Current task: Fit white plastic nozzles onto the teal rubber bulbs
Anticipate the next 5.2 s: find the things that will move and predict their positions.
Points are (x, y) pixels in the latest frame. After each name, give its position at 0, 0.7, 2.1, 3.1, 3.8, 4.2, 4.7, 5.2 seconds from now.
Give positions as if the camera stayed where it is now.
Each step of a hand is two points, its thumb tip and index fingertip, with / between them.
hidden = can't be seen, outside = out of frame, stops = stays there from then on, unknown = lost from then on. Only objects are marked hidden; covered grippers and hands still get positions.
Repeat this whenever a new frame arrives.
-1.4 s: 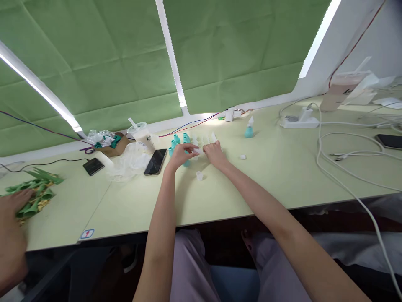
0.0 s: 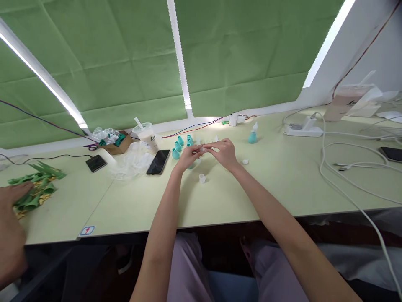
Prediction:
white plastic nozzle base: (202, 149) (203, 146) (206, 148) (205, 148) (207, 148) (200, 143) (197, 143) (207, 149)
small white nozzle tip: (246, 162) (246, 162) (246, 162) (246, 162) (246, 162) (246, 162) (245, 161) (213, 148)
left hand: (206, 151)/(208, 148) (206, 148)/(202, 141) (209, 150)/(202, 144) (206, 151)/(205, 147) (212, 150)/(209, 147) (205, 145)/(200, 141) (200, 145)/(198, 142) (209, 151)/(209, 146)
right hand: (205, 148)/(204, 148) (207, 149)/(205, 143) (209, 149)/(207, 145) (208, 149)/(207, 147) (211, 148)/(209, 147) (231, 148)/(229, 139) (244, 163)/(242, 161) (208, 150)/(212, 147)

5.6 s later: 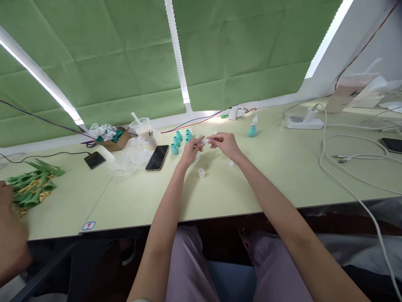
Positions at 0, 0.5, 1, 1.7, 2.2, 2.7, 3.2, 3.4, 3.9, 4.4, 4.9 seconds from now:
teal rubber bulb: (175, 149) (175, 149) (175, 149) (175, 149) (175, 149) (174, 150) (196, 141) (201, 143) (204, 146) stops
white plastic nozzle base: (205, 141) (206, 142) (209, 146) (209, 142) (210, 143) (212, 139) (214, 135) (212, 137) (214, 143) stops
small white nozzle tip: (208, 140) (209, 142) (211, 146) (212, 142) (213, 142) (216, 138) (219, 134) (218, 136) (219, 142) stops
left hand: (205, 143)/(207, 138) (207, 145)/(209, 142) (210, 148)/(212, 150) (208, 145)/(210, 143) (204, 144)/(200, 134) (175, 149)/(172, 147) (201, 141)/(199, 136) (207, 144)/(206, 139) (209, 147)/(207, 143) (211, 148)/(208, 145) (213, 146)/(209, 144)
right hand: (207, 141)/(206, 140) (209, 142)/(209, 140) (211, 147)/(211, 147) (210, 143)/(209, 143) (209, 143)/(210, 142) (211, 143)/(210, 137) (213, 138)/(212, 135) (213, 140)/(210, 136) (213, 144)/(212, 142) stops

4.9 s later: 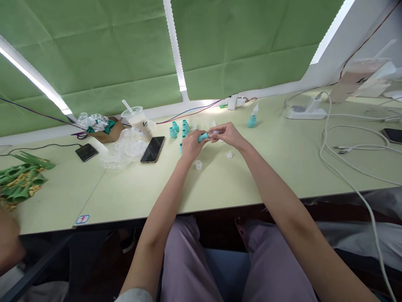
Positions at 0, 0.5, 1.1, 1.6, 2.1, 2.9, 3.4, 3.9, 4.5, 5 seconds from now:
teal rubber bulb: (202, 138) (193, 130) (206, 131) (225, 124) (248, 121) (253, 125) (256, 124) (255, 125) stops
white plastic nozzle base: (210, 134) (199, 122) (206, 123) (225, 116) (248, 113) (254, 116) (257, 117) stops
small white nozzle tip: (215, 133) (204, 117) (205, 117) (226, 110) (248, 107) (255, 109) (259, 111) stops
white plastic nozzle base: (199, 165) (199, 165) (199, 165) (199, 165) (199, 165) (199, 165) (199, 165) (199, 165) (199, 163) (206, 136)
left hand: (210, 137)/(206, 135) (200, 126)/(199, 125) (197, 127)/(197, 121) (176, 126)/(177, 125) (176, 128)/(178, 129) (174, 129)/(177, 130) (175, 130)/(177, 131) (176, 130)/(178, 131) (179, 130)/(181, 130) (210, 138)/(209, 136)
right hand: (209, 137)/(207, 134) (211, 130)/(212, 110) (204, 137)/(203, 128) (220, 125)/(223, 123) (245, 121)/(247, 120) (249, 128)/(254, 124) (251, 127)/(254, 125) (243, 114)/(247, 108) (198, 168)/(195, 164) (207, 132)/(211, 132)

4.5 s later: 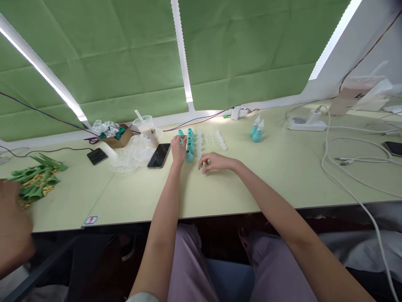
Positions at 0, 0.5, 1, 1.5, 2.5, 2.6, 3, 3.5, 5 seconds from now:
white plastic nozzle base: (203, 169) (210, 144) (200, 140) (194, 137) (204, 139) (206, 139) (203, 138) (199, 138) (204, 140)
thin clear plastic tube: hidden hidden (215, 141) (212, 142) (209, 136) (208, 137) (206, 137) (201, 138) hidden
left hand: (185, 137)/(187, 138) (215, 146)/(214, 144) (201, 138)/(199, 136) (193, 134)/(195, 134) (206, 138)/(206, 137) (206, 137)/(206, 138) (204, 136)/(204, 137) (201, 138)/(199, 137) (204, 137)/(207, 138)
right hand: (203, 173)/(200, 170) (212, 140)/(216, 140) (217, 141)/(215, 141) (216, 143)/(214, 146) (210, 134)/(211, 136) (209, 135)/(209, 137) (211, 135)/(211, 137) (220, 146)/(218, 148) (207, 134)/(207, 136)

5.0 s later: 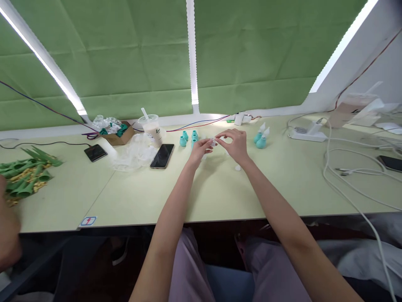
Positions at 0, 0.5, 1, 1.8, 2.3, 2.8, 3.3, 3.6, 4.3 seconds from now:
right hand: (217, 137)/(216, 139) (217, 140)/(216, 141) (217, 141)/(213, 139) (217, 141)/(214, 139) (235, 170)/(234, 169) (221, 145)/(220, 146) (217, 141)/(214, 141) (217, 140)/(214, 139) (218, 141)/(216, 135)

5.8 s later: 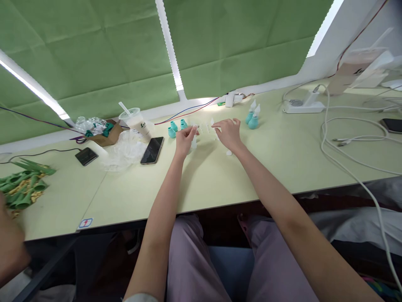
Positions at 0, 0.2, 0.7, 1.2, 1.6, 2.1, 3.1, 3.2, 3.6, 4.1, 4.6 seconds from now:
white plastic nozzle base: (195, 128) (191, 127) (187, 127) (169, 142) (166, 151) stops
small white nozzle tip: (229, 153) (229, 153) (229, 153) (229, 153) (227, 152) (208, 131) (204, 137) (204, 137) (205, 137) (209, 138) (208, 138)
left hand: (197, 126)/(198, 135) (189, 123)/(194, 132) (185, 123)/(190, 131) (175, 140)/(174, 145) (172, 147)/(166, 145) (208, 135)/(210, 124) (209, 137)/(206, 137) (209, 137)/(206, 137) (209, 138)/(208, 136) (208, 137)/(209, 135) (209, 137)/(210, 139)
right hand: (215, 129)/(210, 129) (214, 137)/(207, 138) (214, 140)/(211, 144) (230, 150)/(223, 142) (230, 152)/(228, 153) (212, 129)/(206, 129) (205, 136)/(206, 135) (205, 136)/(205, 135) (207, 137)/(207, 135) (209, 140)/(209, 138) (210, 139)/(210, 138)

